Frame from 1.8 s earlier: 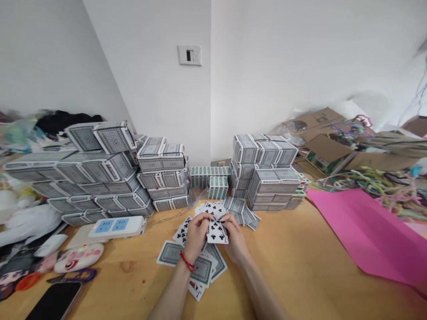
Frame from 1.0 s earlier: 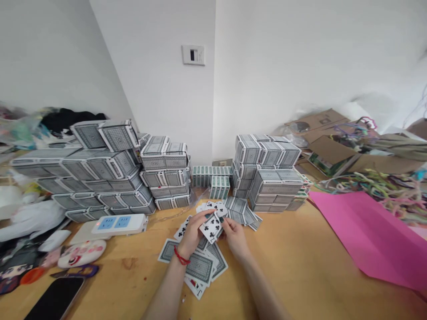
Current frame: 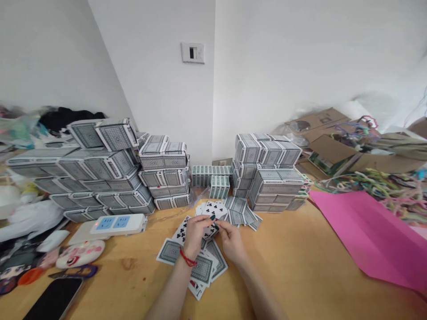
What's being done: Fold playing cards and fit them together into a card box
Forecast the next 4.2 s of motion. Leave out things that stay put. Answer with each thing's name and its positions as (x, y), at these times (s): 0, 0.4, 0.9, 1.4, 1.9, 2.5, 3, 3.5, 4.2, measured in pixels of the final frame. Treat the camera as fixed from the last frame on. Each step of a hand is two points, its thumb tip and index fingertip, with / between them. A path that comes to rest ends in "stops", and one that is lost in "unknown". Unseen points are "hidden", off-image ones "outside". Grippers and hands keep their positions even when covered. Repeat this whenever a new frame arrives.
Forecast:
folded playing cards: (211, 229) (211, 230) (218, 217) (218, 220) (215, 229) (218, 222) (216, 224) (217, 224) (222, 227)
left hand: (213, 219)/(214, 220) (214, 220)/(214, 224) (216, 218)/(214, 210) (215, 220)/(213, 224) (211, 220)/(216, 216) (211, 220)/(213, 213) (209, 220)/(211, 215) (210, 222)/(210, 221) (214, 222)/(216, 220)
right hand: (218, 227)/(210, 227) (217, 227)/(210, 227) (225, 217)/(222, 219) (226, 217)/(226, 209) (220, 222)/(219, 223) (228, 218)/(224, 216) (226, 221)/(224, 217) (225, 222)/(224, 218) (228, 222)/(228, 219)

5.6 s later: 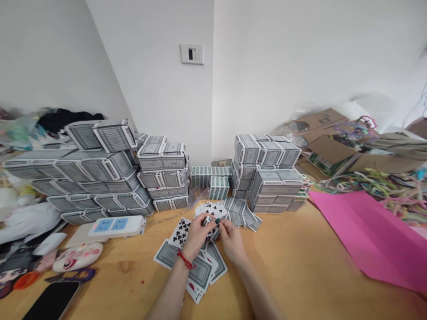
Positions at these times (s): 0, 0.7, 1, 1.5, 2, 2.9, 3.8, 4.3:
right hand: (218, 223)/(216, 230) (217, 224)/(214, 227) (218, 224)/(216, 230) (217, 227)/(210, 227) (218, 224)/(214, 225) (222, 223)/(222, 226) stops

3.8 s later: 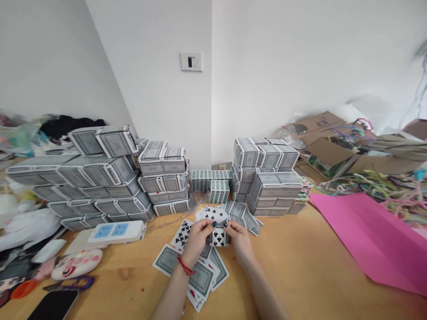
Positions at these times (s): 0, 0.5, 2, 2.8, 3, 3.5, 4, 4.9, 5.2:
folded playing cards: (219, 235) (219, 235) (217, 228) (221, 228) (222, 230) (223, 224) (221, 224) (219, 228) (219, 228)
left hand: (216, 225)/(217, 227) (217, 224)/(217, 229) (211, 223)/(216, 220) (211, 225)/(214, 217) (213, 226)/(217, 221) (215, 232)/(217, 232) (217, 234)/(216, 216) (214, 239)/(220, 217) (216, 238)/(221, 217)
right hand: (225, 226)/(226, 232) (224, 225)/(224, 230) (224, 226)/(218, 226) (226, 220)/(214, 226) (227, 220)/(215, 226) (231, 219)/(226, 221) (231, 219)/(227, 216) (223, 223)/(222, 215) (223, 223)/(221, 216)

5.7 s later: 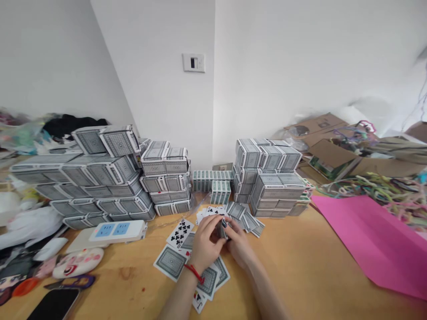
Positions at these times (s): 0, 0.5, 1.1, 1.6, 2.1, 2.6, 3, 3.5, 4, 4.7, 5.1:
folded playing cards: (222, 228) (225, 230) (227, 228) (226, 228) (224, 225) (226, 228) (224, 228) (223, 226) (223, 226) (224, 228) (220, 220)
left hand: (220, 239)/(223, 218) (224, 240)/(225, 217) (231, 243)/(225, 216) (219, 227)/(219, 232) (221, 231)/(218, 227) (226, 244)/(224, 222) (222, 241)/(223, 220) (219, 238)/(220, 219) (219, 238)/(222, 220) (220, 238)/(224, 220) (214, 232)/(216, 213)
right hand: (225, 226)/(224, 220) (226, 228)/(224, 221) (227, 228)/(226, 219) (221, 238)/(228, 213) (232, 225)/(232, 212) (228, 233)/(229, 213) (231, 223)/(227, 215) (229, 223)/(226, 233) (229, 223)/(223, 228) (229, 224)/(225, 225) (228, 225)/(224, 228)

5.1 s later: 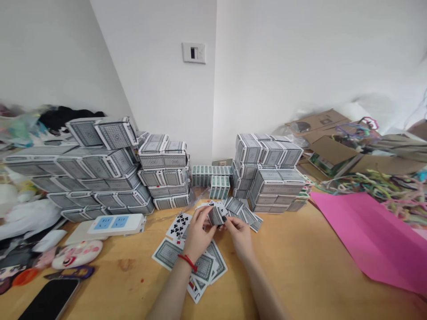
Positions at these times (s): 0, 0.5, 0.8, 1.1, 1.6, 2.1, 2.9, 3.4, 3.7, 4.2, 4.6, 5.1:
folded playing cards: (218, 215) (216, 216) (217, 217) (211, 221) (212, 227) (215, 217) (214, 226) (218, 230) (225, 213) (226, 217) stops
clubs playing card: hidden hidden hidden hidden hidden hidden hidden hidden hidden (213, 213) (214, 209) (241, 211)
left hand: (212, 226)/(214, 208) (212, 225)/(214, 207) (214, 227)/(217, 209) (212, 219)/(210, 215) (208, 216)/(206, 229) (211, 218)/(210, 233) (210, 218)/(208, 228) (214, 218)/(213, 231) (204, 215)/(208, 220) (211, 223)/(209, 210) stops
right hand: (226, 219)/(221, 223) (222, 223)/(221, 219) (223, 223)/(222, 221) (216, 228)/(218, 226) (216, 225)/(216, 232) (221, 222)/(221, 226) (219, 223)/(220, 233) (223, 219)/(220, 228) (231, 217)/(229, 220) (230, 219)/(227, 213) (224, 217)/(220, 221) (241, 215)/(239, 220)

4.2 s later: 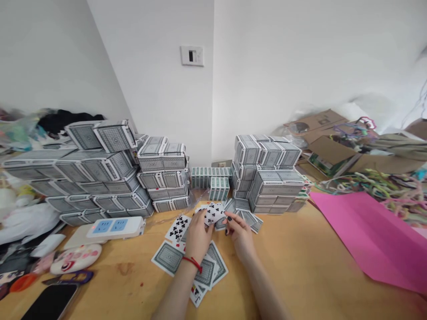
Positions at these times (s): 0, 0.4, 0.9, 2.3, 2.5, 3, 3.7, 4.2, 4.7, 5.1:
clubs playing card: (213, 214) (214, 210) (241, 212) (221, 214) (223, 213) (220, 217) (222, 218) (219, 219) stops
left hand: (211, 225)/(209, 211) (212, 223)/(208, 209) (213, 226)/(211, 210) (208, 220)/(211, 215) (215, 224)/(220, 220) (210, 220)/(212, 209) (211, 220)/(210, 229) (211, 218)/(210, 216) stops
right hand: (230, 220)/(227, 214) (224, 219)/(221, 223) (241, 216)/(240, 222) (228, 218)/(229, 230) (228, 218)/(227, 230) (227, 220)/(226, 227) (232, 216)/(230, 224) (227, 218)/(223, 221) stops

